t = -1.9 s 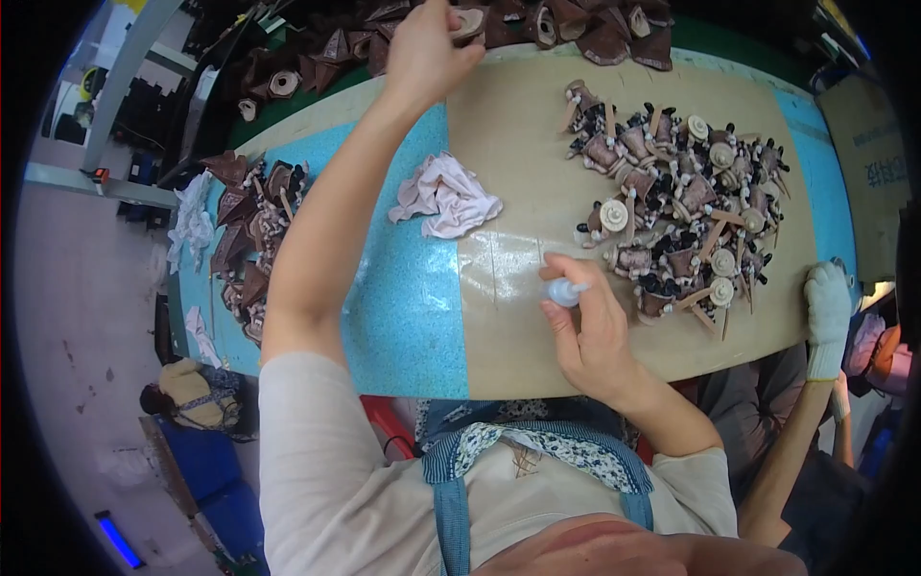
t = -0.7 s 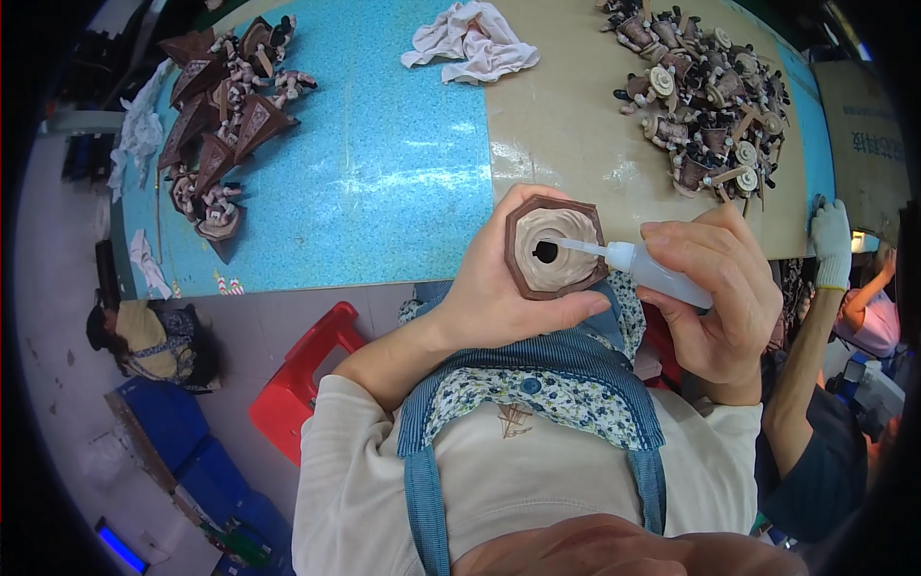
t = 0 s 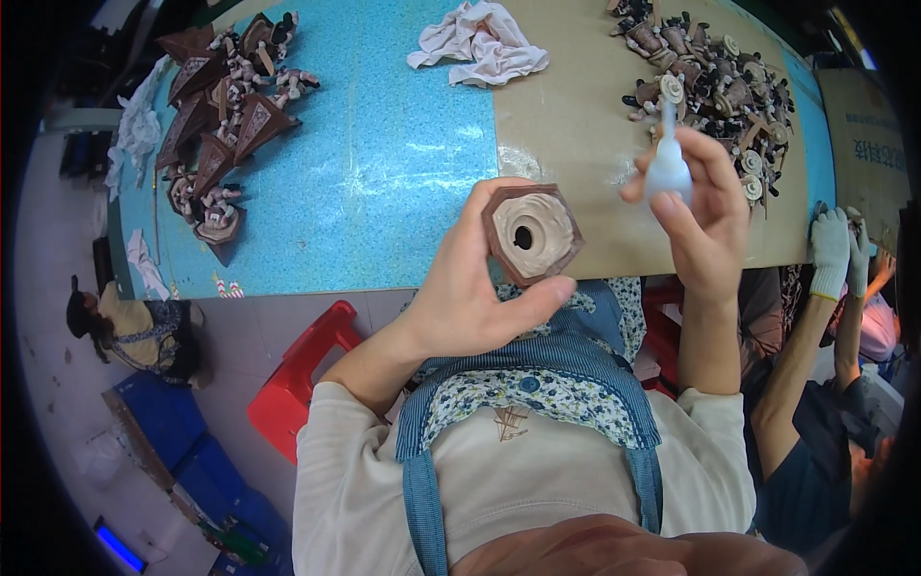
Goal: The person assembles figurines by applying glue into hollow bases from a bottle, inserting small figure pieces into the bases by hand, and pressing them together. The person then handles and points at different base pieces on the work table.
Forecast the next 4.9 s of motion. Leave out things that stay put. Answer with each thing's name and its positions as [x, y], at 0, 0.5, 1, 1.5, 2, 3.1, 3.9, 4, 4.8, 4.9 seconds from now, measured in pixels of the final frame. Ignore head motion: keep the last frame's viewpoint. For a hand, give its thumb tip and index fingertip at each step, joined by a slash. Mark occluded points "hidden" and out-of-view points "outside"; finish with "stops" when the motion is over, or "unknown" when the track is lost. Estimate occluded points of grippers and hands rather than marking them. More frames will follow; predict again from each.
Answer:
small plastic glue bottle: [668, 173] [571, 95] [571, 95] [571, 95] [571, 95] [571, 95] [571, 95] [571, 95] [615, 123] [615, 134]
brown hollow figurine base: [531, 233] [469, 206] [497, 187] [475, 173] [530, 229] [598, 258] [585, 269] [585, 271] [423, 179] [404, 169]
small warrior figure: [655, 95] [655, 95] [649, 102] [676, 190] [634, 271] [621, 287] [624, 287] [621, 292] [424, 144] [405, 132]
left hand: [567, 294]/[540, 193] [516, 221]/[470, 157] [569, 190]/[458, 158] [576, 210]/[402, 143] [592, 292]/[549, 161] [621, 305]/[608, 208] [616, 336]/[627, 232] [609, 340]/[628, 237] outside outside
right hand: [653, 195]/[661, 134] [608, 128]/[587, 67] [663, 119]/[659, 87] [704, 180]/[663, 122] [635, 207]/[599, 235] [626, 289]/[629, 260] [643, 288]/[612, 245] [643, 291]/[609, 256] [598, 141]/[604, 111] [603, 152]/[610, 121]

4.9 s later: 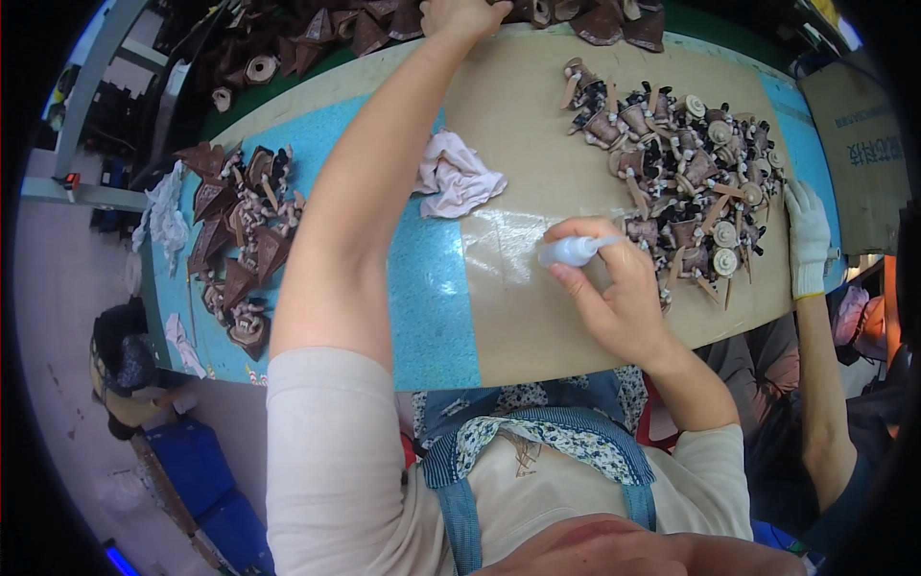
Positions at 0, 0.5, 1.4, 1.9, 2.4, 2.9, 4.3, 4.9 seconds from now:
small plastic glue bottle: [570, 252] [646, 282] [590, 401] [594, 397] [568, 243] [518, 219] stops
brown hollow figurine base: [392, 298] [326, 259] stops
brown hollow figurine base: hidden [504, 273] [516, 363] [523, 364] [463, 340] [420, 331] [480, 325] [562, 358]
small warrior figure: [394, 276] [333, 228] stops
small warrior figure: hidden hidden hidden hidden hidden [641, 239] [615, 321] [593, 377]
left hand: [498, 14]/[464, 7] [511, 289]/[499, 245] [554, 424]/[529, 322] [560, 426]/[537, 323] [508, 387]/[459, 307] [463, 357]/[380, 296] [514, 382]/[456, 283] [589, 393]/[564, 316]
right hand: [563, 266]/[566, 239] [625, 295]/[633, 227] [597, 400]/[590, 380] [608, 404]/[595, 376] [558, 262]/[556, 214] [653, 262]/[653, 229] [619, 341]/[607, 291] [585, 383]/[580, 366]

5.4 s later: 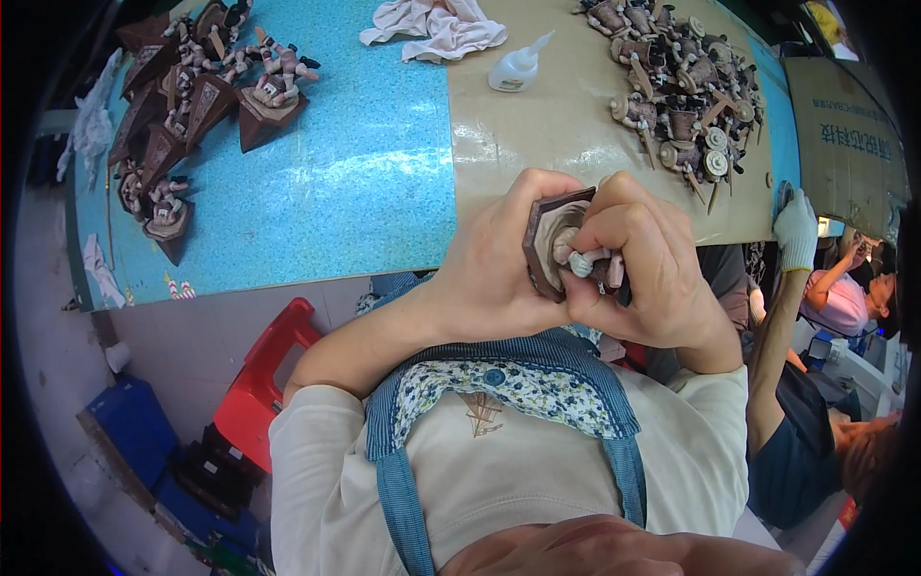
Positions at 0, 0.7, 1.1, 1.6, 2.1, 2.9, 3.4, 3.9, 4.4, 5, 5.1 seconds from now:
small plastic glue bottle: [515, 69] [515, 69] [515, 69] [515, 69] [515, 69] [515, 69] [515, 69] [522, 74] [571, 135] [575, 114] [594, 108]
brown hollow figurine base: [558, 242] [556, 233] [548, 228] [550, 255] [556, 255] [543, 268] [485, 247] [228, 132] hidden hidden hidden
brown hollow figurine base: hidden hidden hidden hidden hidden hidden hidden hidden hidden outside [390, 3]
small warrior figure: [597, 264] [588, 234] [586, 216] [571, 231] [570, 239] [565, 259] [514, 244] hidden hidden hidden hidden
left hand: [586, 289]/[572, 186] [579, 285]/[571, 190] [572, 283]/[561, 194] [563, 328]/[582, 212] [570, 321]/[584, 210] [557, 333]/[569, 236] [511, 308]/[495, 190] [237, 173]/[217, 79] outside outside outside
right hand: [576, 276]/[588, 245] [589, 253]/[581, 207] [582, 240]/[579, 191] [596, 253]/[568, 198] [591, 263]/[579, 228] [559, 280]/[567, 238] [564, 240]/[532, 213] [507, 106]/[511, 59] [548, 158]/[560, 117] [545, 135]/[570, 91] [566, 127]/[591, 76]

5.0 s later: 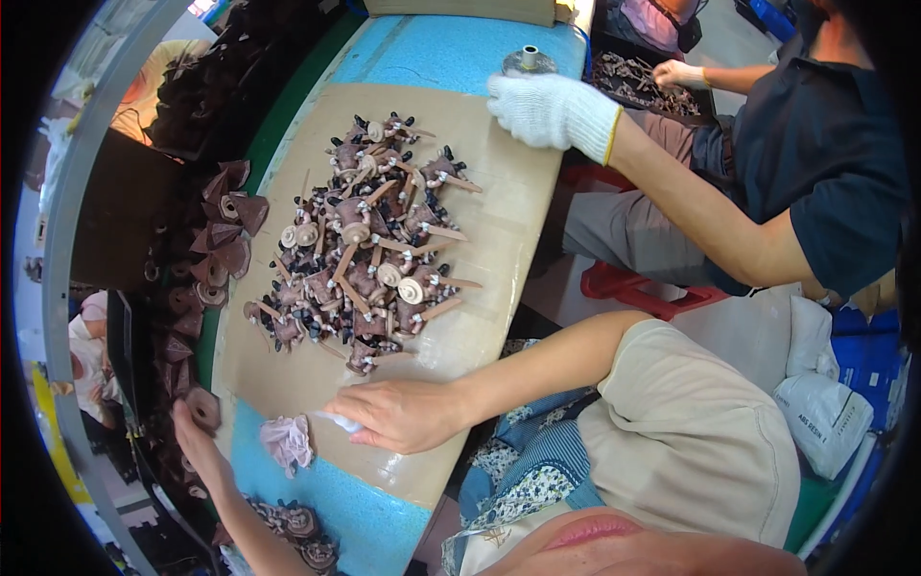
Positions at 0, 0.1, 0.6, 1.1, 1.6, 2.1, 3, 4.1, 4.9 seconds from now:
small plastic glue bottle: [347, 420] [342, 411] [357, 420] [386, 461] [388, 513] [388, 516] [390, 506] [302, 431] [302, 431]
brown hollow figurine base: [203, 410] [268, 462] [400, 524] [393, 490] [394, 496] [396, 496] [398, 490] [321, 525] [324, 540]
small warrior figure: hidden hidden hidden hidden hidden hidden hidden [253, 348] [225, 347]
left hand: [181, 408]/[187, 399] [230, 462]/[247, 443] [370, 525]/[394, 499] [426, 500]/[367, 469] [429, 512]/[375, 470] [430, 511]/[379, 470] [429, 503]/[387, 467] [347, 512]/[295, 530] [344, 513]/[310, 562]
right hand: [358, 443]/[332, 415] [354, 433]/[321, 402] [355, 441]/[333, 417] [404, 463]/[370, 439] [416, 509]/[378, 498] [416, 505]/[378, 505] [414, 492]/[379, 494] [308, 376]/[269, 385] [248, 369]/[222, 338]

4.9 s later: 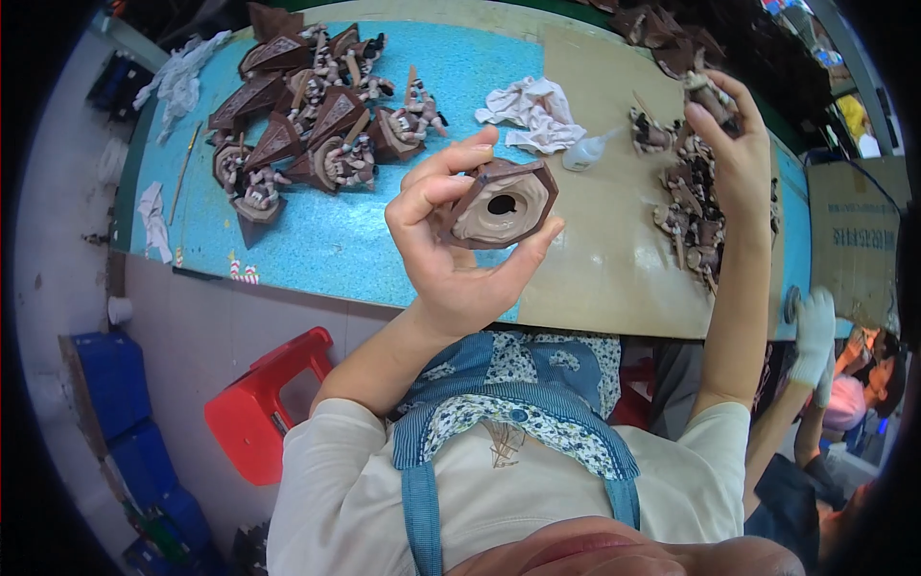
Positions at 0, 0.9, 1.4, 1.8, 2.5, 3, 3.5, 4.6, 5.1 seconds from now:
small plastic glue bottle: [583, 153] [583, 153] [583, 153] [583, 153] [583, 153] [623, 232] [652, 241] [668, 315] [664, 311]
brown hollow figurine base: [502, 204] [600, 293] [591, 296] [587, 291] [467, 170] hidden hidden [431, 84] [431, 84]
brown hollow figurine base: hidden hidden hidden hidden hidden [656, 26] [657, 45] [591, 289] [592, 286]
small warrior figure: [711, 98] [640, 309] [614, 313] [612, 308] [505, 168] [476, 89] stops
left hand: [553, 232]/[453, 181] [622, 328]/[605, 255] [603, 321]/[597, 260] [604, 321]/[596, 259] [470, 205]/[485, 129] [599, 65]/[606, 15] [659, 67]/[627, 26] [595, 353]/[596, 266] [597, 352]/[600, 273]
right hand: [683, 111]/[694, 82] [619, 321]/[643, 278] [599, 325]/[611, 295] [599, 320]/[609, 286] [587, 168]/[595, 136] [607, 244]/[622, 216] [625, 252]/[645, 211] [647, 335]/[670, 295] [648, 331]/[668, 292]

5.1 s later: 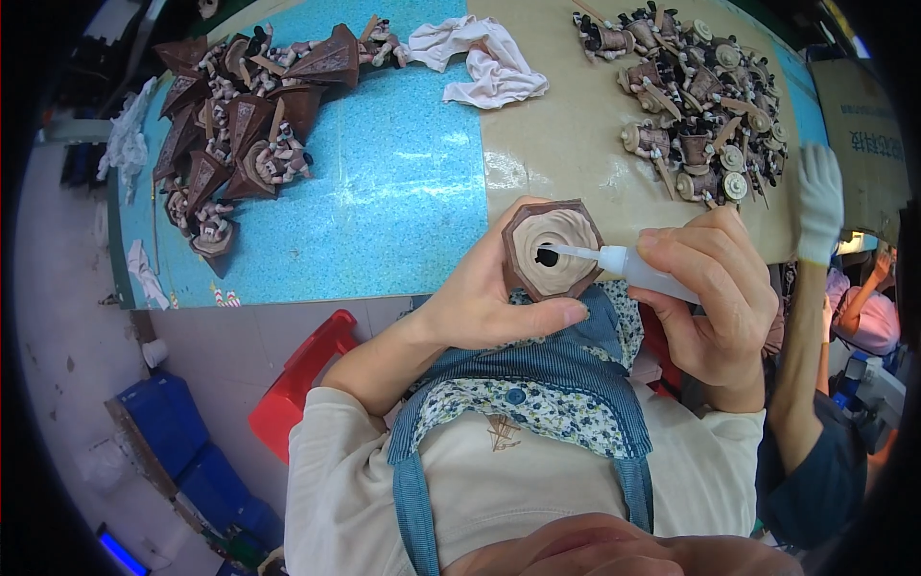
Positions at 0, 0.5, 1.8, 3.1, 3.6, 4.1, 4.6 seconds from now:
small plastic glue bottle: [652, 272] [649, 177] [529, 98] stops
brown hollow figurine base: [553, 249] [501, 233] [310, 191] [279, 158] [595, 242] [597, 265] [581, 284]
small warrior figure: hidden hidden [681, 28] [668, 188] [692, 242] [628, 284] [615, 304]
left hand: [578, 323]/[575, 221] [535, 296]/[507, 204] [417, 144]/[271, 108] [475, 120]/[216, 127] [616, 306]/[591, 196] [615, 314]/[609, 221] [604, 333]/[609, 238]
right hand: [638, 293]/[654, 246] [630, 198]/[641, 148] [660, 38]/[663, 3] [682, 203]/[658, 155] [676, 264]/[681, 212] [625, 300]/[631, 268] [607, 313]/[611, 289]

